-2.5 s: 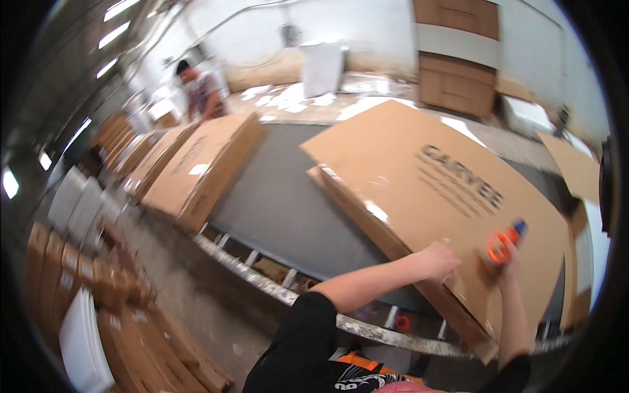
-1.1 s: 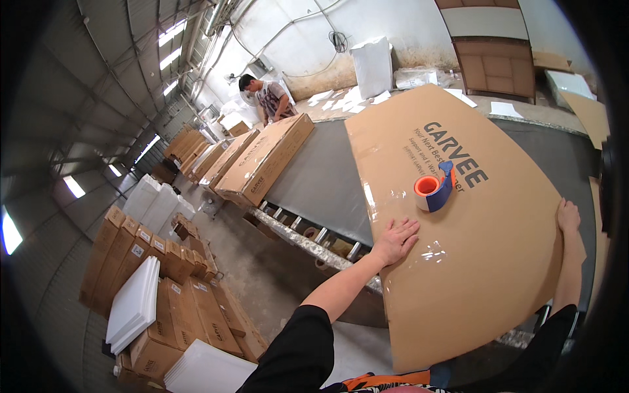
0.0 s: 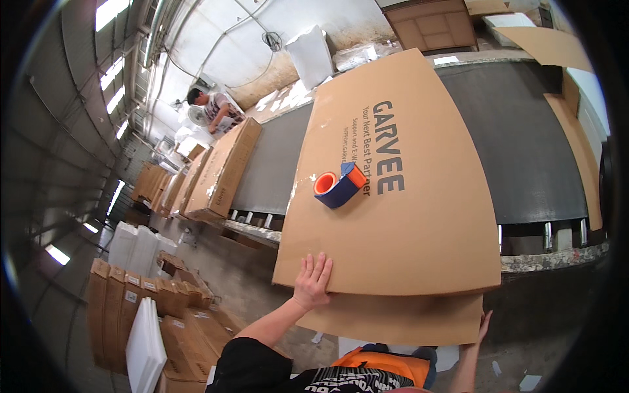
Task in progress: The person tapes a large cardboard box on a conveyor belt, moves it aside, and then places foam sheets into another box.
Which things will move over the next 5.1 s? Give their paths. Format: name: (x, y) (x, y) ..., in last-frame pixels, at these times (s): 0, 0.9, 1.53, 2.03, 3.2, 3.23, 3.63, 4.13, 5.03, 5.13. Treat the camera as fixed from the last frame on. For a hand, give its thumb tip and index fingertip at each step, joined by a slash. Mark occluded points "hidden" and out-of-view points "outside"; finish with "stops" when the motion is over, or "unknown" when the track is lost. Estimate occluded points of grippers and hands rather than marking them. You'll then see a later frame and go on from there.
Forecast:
large GARVEE cardboard box: (393, 187) (358, 177) (348, 180) (358, 188) (328, 170) (328, 170) (306, 183) (342, 186) (330, 178) (341, 175)
orange and blue tape dispenser: (339, 186) (339, 186) (353, 184) (436, 310) (292, 217) (296, 236) (347, 274) (423, 322) (322, 295) (332, 294)
left hand: (332, 289)/(329, 261) (362, 280)/(372, 243) (377, 276)/(381, 237) (385, 272)/(397, 229) (317, 265)/(314, 233) (319, 265)/(316, 233) (287, 266)/(289, 234) (271, 260)/(267, 236) (389, 295)/(396, 286) (409, 285)/(412, 275)
right hand: (493, 309)/(482, 298) (468, 250)/(477, 240) (352, 183)/(357, 168) (434, 315)/(446, 303) (298, 229)/(309, 223) (298, 235)/(310, 233) (300, 292)/(310, 288) (430, 324)/(450, 304) (322, 295)/(347, 290) (332, 294)/(359, 288)

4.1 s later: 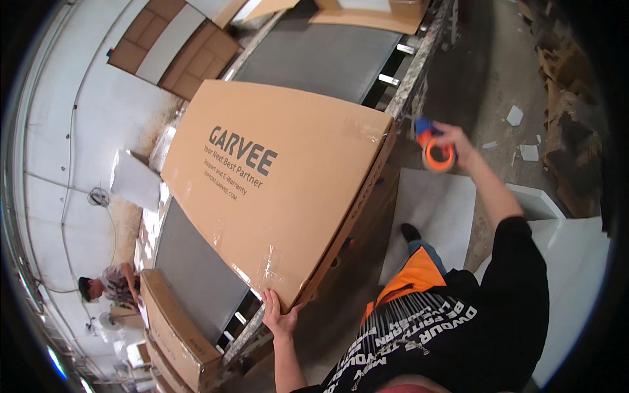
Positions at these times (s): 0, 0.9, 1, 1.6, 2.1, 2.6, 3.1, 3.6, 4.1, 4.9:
large GARVEE cardboard box: (270, 182) (263, 163) (266, 158) (267, 177) (266, 196) (259, 208) (268, 186) (259, 179) (271, 164) (264, 122)
orange and blue tape dispenser: (435, 146) (376, 242) (379, 231) (321, 302) (292, 287) (306, 310) (354, 274) (284, 310) (453, 217) (409, 200)
left hand: (301, 304)/(273, 291) (402, 165)/(395, 158) (398, 150)/(390, 147) (332, 257)/(337, 245) (308, 287)/(326, 278) (303, 300)/(310, 255) (298, 296)/(314, 277) (302, 303)/(316, 281) (353, 179)/(319, 133) (403, 138)/(371, 119)
right hand: (440, 136)/(427, 123) (381, 224)/(382, 204) (383, 211)/(385, 190) (314, 315)/(324, 293) (289, 305)/(292, 287) (300, 323)/(308, 303) (349, 288)/(355, 266) (284, 324)/(272, 313) (458, 219)/(459, 200) (419, 174)/(408, 168)

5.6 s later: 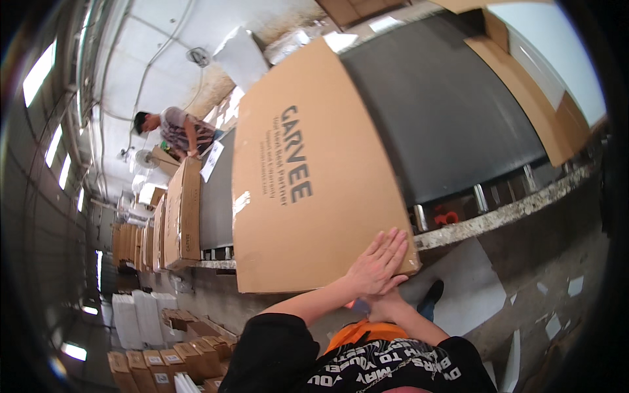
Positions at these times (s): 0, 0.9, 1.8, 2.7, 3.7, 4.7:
large GARVEE cardboard box: (307, 177) (277, 178) (266, 166) (258, 166) (266, 186) (253, 222)
orange and blue tape dispenser: (360, 306) (262, 298) (204, 212) stops
left hand: (404, 276)/(401, 240) (214, 228)/(204, 227) (239, 238)/(239, 248) (220, 219)/(226, 216) (261, 238)/(247, 225) (251, 283)/(245, 269)
right hand: (371, 312)/(368, 298) (277, 308)/(276, 285) (373, 115)/(396, 94) (310, 221)/(327, 200) (331, 94)/(351, 96) (362, 286)/(366, 276)

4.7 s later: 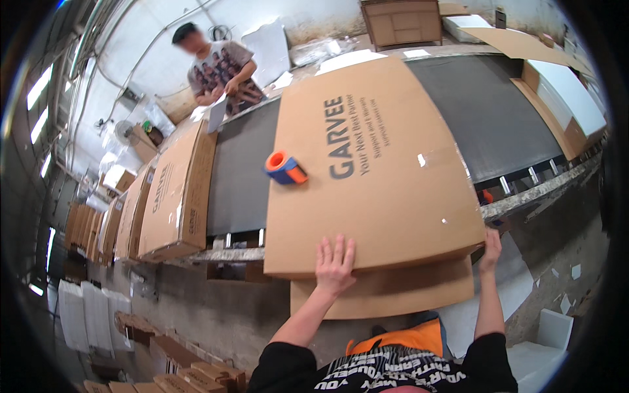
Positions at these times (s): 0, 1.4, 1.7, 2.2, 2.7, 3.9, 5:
large GARVEE cardboard box: (369, 177) (355, 166) (345, 163) (353, 161) (348, 155) (341, 162) (355, 154)
orange and blue tape dispenser: (285, 168) (365, 179) (399, 176) (482, 156) (447, 261) (378, 322) (407, 284)
left hand: (348, 267)/(354, 241) (431, 258)/(436, 227) (412, 260)/(417, 222) (415, 256)/(420, 214) (408, 256)/(416, 215) (309, 277)/(306, 244) (451, 278)/(459, 266)
right hand: (492, 241)/(487, 237) (382, 193)/(374, 189) (405, 174)/(417, 162) (487, 162)/(476, 133) (447, 273)/(451, 265) (391, 313)/(393, 302) (411, 289)/(428, 265)

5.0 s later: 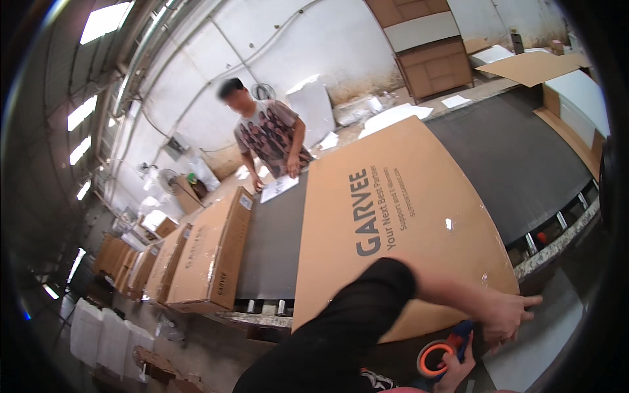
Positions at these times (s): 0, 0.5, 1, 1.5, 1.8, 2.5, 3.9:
large GARVEE cardboard box: (398, 221) (356, 233) (375, 258) (370, 263) (351, 267) (383, 249) (431, 218)
orange and blue tape dispenser: (443, 354) (292, 362) (281, 343) (270, 351) (268, 370) (292, 385) (524, 267)
left hand: (490, 343)/(500, 329) (377, 354)/(391, 344) (312, 339)/(328, 353) (301, 345)/(331, 348) (303, 345)/(323, 357) (298, 351)/(314, 351) (508, 309)/(509, 274)
right hand: (447, 358)/(468, 332) (308, 374)/(337, 361) (283, 337)/(306, 330) (284, 339)/(301, 334) (290, 367)/(303, 358) (301, 388)/(310, 372) (506, 292)/(495, 276)

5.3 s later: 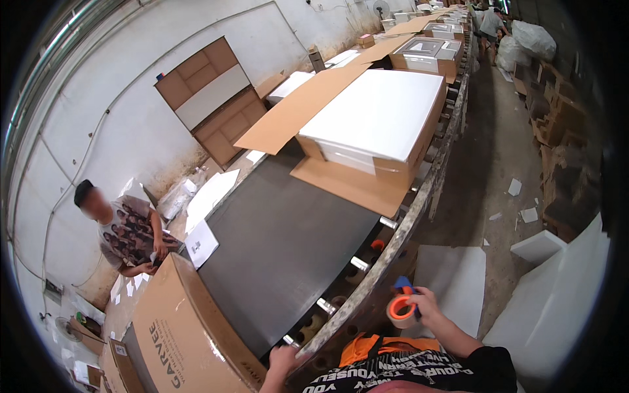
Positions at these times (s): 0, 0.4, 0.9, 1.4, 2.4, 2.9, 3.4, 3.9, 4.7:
orange and blue tape dispenser: (403, 305) (477, 239) (497, 180) (479, 110) (431, 80) (431, 80) (431, 80) (431, 80) hidden
cardboard box with white foam inside: (369, 123) (369, 126) (391, 128) (399, 123) (379, 148) (375, 156) (379, 143) (379, 132) (381, 140)
left hand: (310, 352)/(299, 348) (377, 168)/(353, 177) (396, 186)/(373, 192) (420, 204)/(395, 198) (440, 188)/(410, 175) (438, 174)/(418, 162) (275, 173)/(274, 177) (289, 169)/(281, 167) (432, 161)/(402, 140)
right hand: (411, 301)/(411, 290) (479, 247)/(477, 244) (501, 185)/(500, 180) (481, 109)/(485, 109) (452, 144)/(431, 130) (442, 173)/(432, 161) (459, 162)/(449, 156) (457, 158)/(447, 152) (441, 144)/(427, 133)

